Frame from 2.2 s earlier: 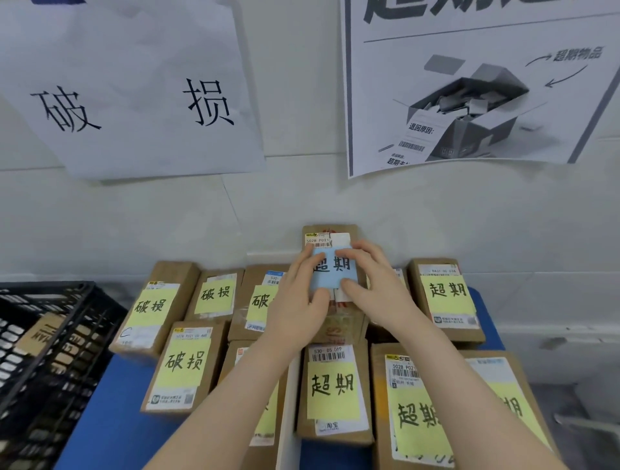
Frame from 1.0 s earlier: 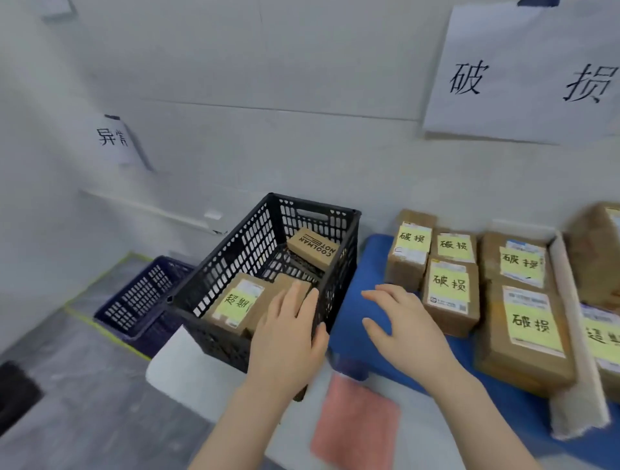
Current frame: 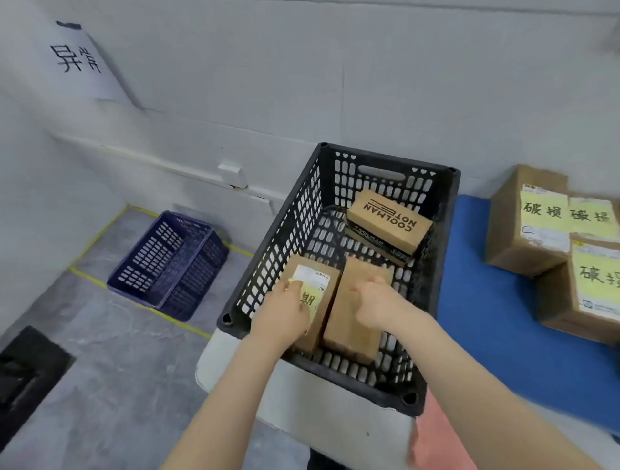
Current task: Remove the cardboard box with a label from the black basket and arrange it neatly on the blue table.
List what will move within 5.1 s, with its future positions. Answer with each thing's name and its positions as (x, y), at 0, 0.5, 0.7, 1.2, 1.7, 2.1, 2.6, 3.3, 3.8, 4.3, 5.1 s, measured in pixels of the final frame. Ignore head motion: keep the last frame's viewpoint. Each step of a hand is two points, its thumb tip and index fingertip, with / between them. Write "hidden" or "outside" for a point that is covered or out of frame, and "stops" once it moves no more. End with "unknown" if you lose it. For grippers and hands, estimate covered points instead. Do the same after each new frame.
cardboard box with yellow 破损 note, marked 7786: (358, 308) (376, 304) (375, 303) (355, 291) (357, 291) (360, 283) (344, 261) (443, 233) outside outside (542, 309)
left hand: (300, 302)/(298, 282) (314, 294)/(316, 273) (342, 295)/(346, 273) (365, 311)/(374, 283) (380, 304)/(385, 289) (371, 277)/(380, 261) (328, 261)/(338, 236) (414, 248)/(438, 200) outside outside (516, 317)/(523, 285)
right hand: (366, 311)/(349, 286) (381, 312)/(359, 290) (384, 308)/(375, 279) (385, 305)/(381, 292) (385, 309)/(380, 314) (384, 301)/(388, 294) (353, 277)/(365, 248) (469, 262)/(477, 221) outside outside (563, 333)/(550, 299)

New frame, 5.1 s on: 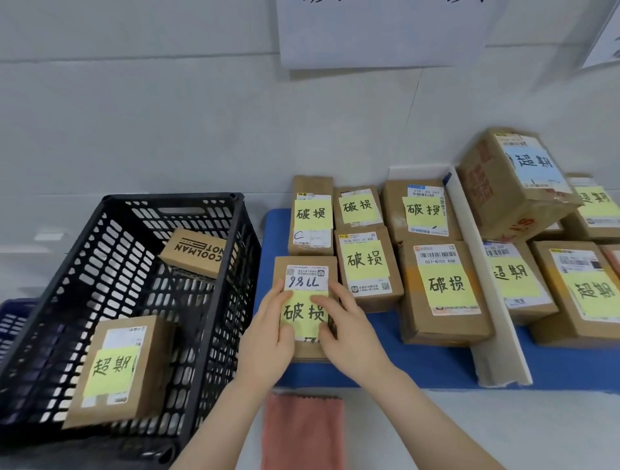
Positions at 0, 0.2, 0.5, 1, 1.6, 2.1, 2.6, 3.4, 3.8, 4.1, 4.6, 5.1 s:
cardboard box with yellow 超期 note: (118, 370) (118, 370) (118, 370) (118, 370) (127, 367) (151, 361) (155, 355) (220, 307) (451, 350) (586, 381) outside outside
left hand: (282, 324)/(290, 291) (282, 320)/(292, 285) (283, 318)/(295, 282) (216, 356)/(227, 318) (52, 375)/(73, 347) (123, 365)/(136, 326) (124, 356)/(131, 320) (142, 373)/(164, 267) (455, 450)/(459, 301) outside outside outside
right hand: (323, 324)/(311, 296) (323, 317)/(310, 289) (327, 313)/(308, 287) (301, 315)/(271, 298) (131, 369)/(119, 345) (143, 359)/(139, 328) (138, 362)/(151, 319) (243, 357)/(232, 269) (563, 432)/(547, 315) outside outside outside

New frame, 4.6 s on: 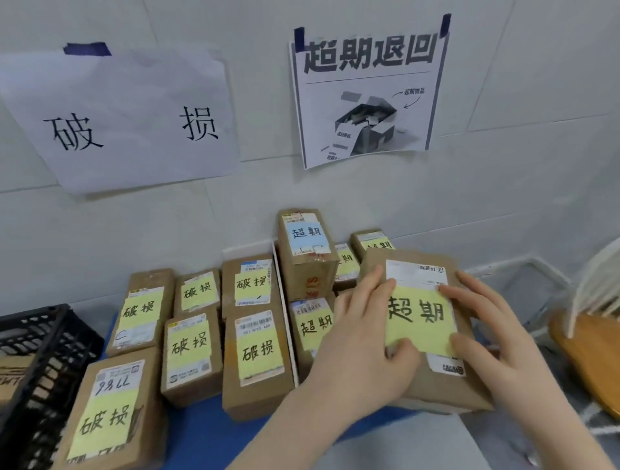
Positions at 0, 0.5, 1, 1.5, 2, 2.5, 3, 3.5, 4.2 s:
cardboard box with yellow 超期 note: (421, 325) (382, 222) (363, 235) (358, 237) stops
COOLMAN cardboard box: (12, 376) (12, 376) (12, 376) (12, 376) (12, 376) (12, 376) (12, 376) (12, 376) outside
left hand: (407, 329)/(395, 266) (379, 230)/(365, 202) (360, 234)/(349, 213) (357, 234)/(346, 217) (298, 225)/(289, 204) (123, 404)/(136, 376) outside outside outside
right hand: (457, 340)/(441, 291) (401, 223)/(388, 202) (376, 227)/(368, 211) (372, 228)/(360, 214) (378, 218)/(370, 202) (218, 370)/(199, 342) outside/(78, 438) outside outside/(0, 375)

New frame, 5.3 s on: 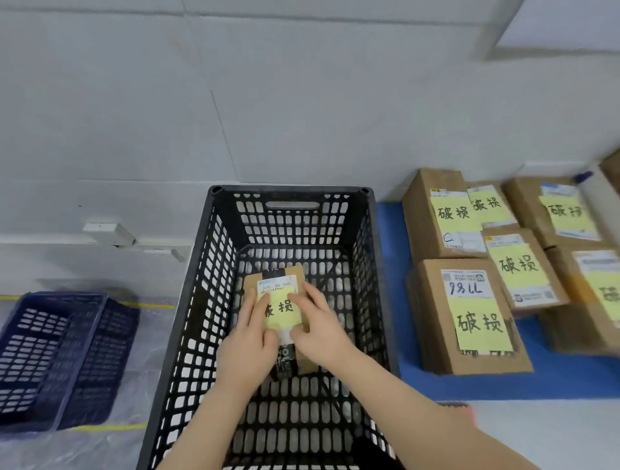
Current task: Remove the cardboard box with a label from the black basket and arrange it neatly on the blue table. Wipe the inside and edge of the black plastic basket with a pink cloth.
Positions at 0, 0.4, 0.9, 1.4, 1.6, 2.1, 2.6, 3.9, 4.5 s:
COOLMAN cardboard box: (280, 320) (313, 271) outside outside outside (592, 188) (588, 186) (593, 195) (593, 195)
left hand: (268, 326)/(262, 290) (299, 308)/(302, 251) outside outside outside (618, 194)/(616, 167) (600, 193)/(609, 163) outside (443, 418)/(393, 354)
right hand: (295, 327)/(289, 294) (347, 318)/(340, 258) outside outside outside outside outside outside (511, 381)/(479, 338)

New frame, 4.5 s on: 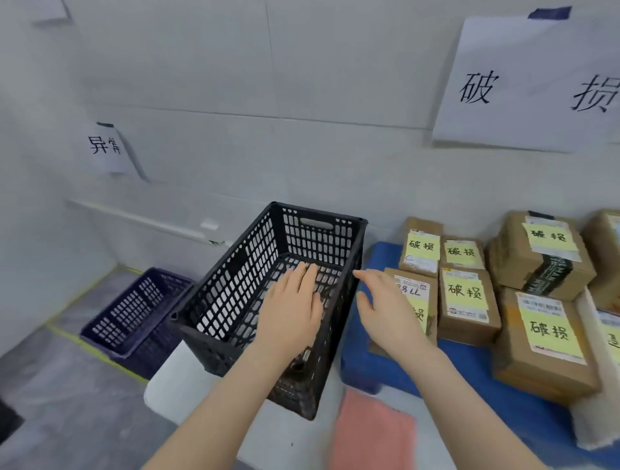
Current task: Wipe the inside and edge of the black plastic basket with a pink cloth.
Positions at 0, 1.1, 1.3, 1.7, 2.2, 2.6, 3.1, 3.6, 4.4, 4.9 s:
black plastic basket: (276, 300) (278, 296) (273, 312) (263, 335) (263, 324) stops
pink cloth: (373, 433) (373, 433) (373, 433) (373, 433) (373, 433) (373, 433) (373, 444) (387, 443) (277, 319) (254, 288)
left hand: (316, 293)/(310, 268) (206, 301)/(221, 280) (193, 319)/(212, 291) (169, 352)/(193, 326) (246, 374)/(260, 338) (354, 459)/(372, 433) (359, 459)/(363, 429) (358, 452)/(377, 432) (241, 310)/(254, 294) (239, 267)/(244, 247)
right hand: (361, 289)/(353, 267) (318, 331)/(319, 299) (312, 356)/(313, 319) (303, 390)/(304, 351) (314, 377)/(310, 352) outside/(394, 436) outside/(396, 439) (405, 457)/(398, 421) (274, 308)/(281, 304) (249, 272)/(254, 273)

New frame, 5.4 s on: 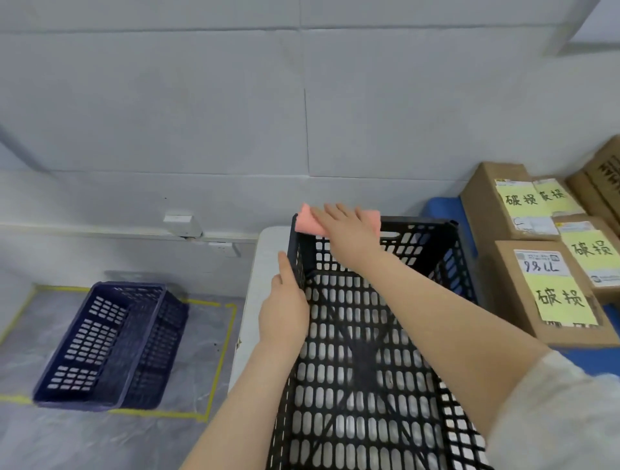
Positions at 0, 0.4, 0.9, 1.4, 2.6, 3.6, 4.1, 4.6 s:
pink cloth: (337, 223) (338, 223) (464, 223) (320, 219) (451, 170) (503, 453) (482, 359) (457, 284)
left hand: (290, 289)/(273, 249) (290, 287)/(275, 251) (288, 286)/(278, 251) (288, 289)/(277, 251) (290, 287)/(280, 249) (278, 323)/(274, 275) stops
right hand: (340, 235)/(315, 202) (336, 234)/(316, 198) (460, 230)/(451, 204) (322, 232)/(302, 212) (478, 186)/(463, 146) outside/(488, 443) (490, 385)/(452, 356) (479, 295)/(441, 266)

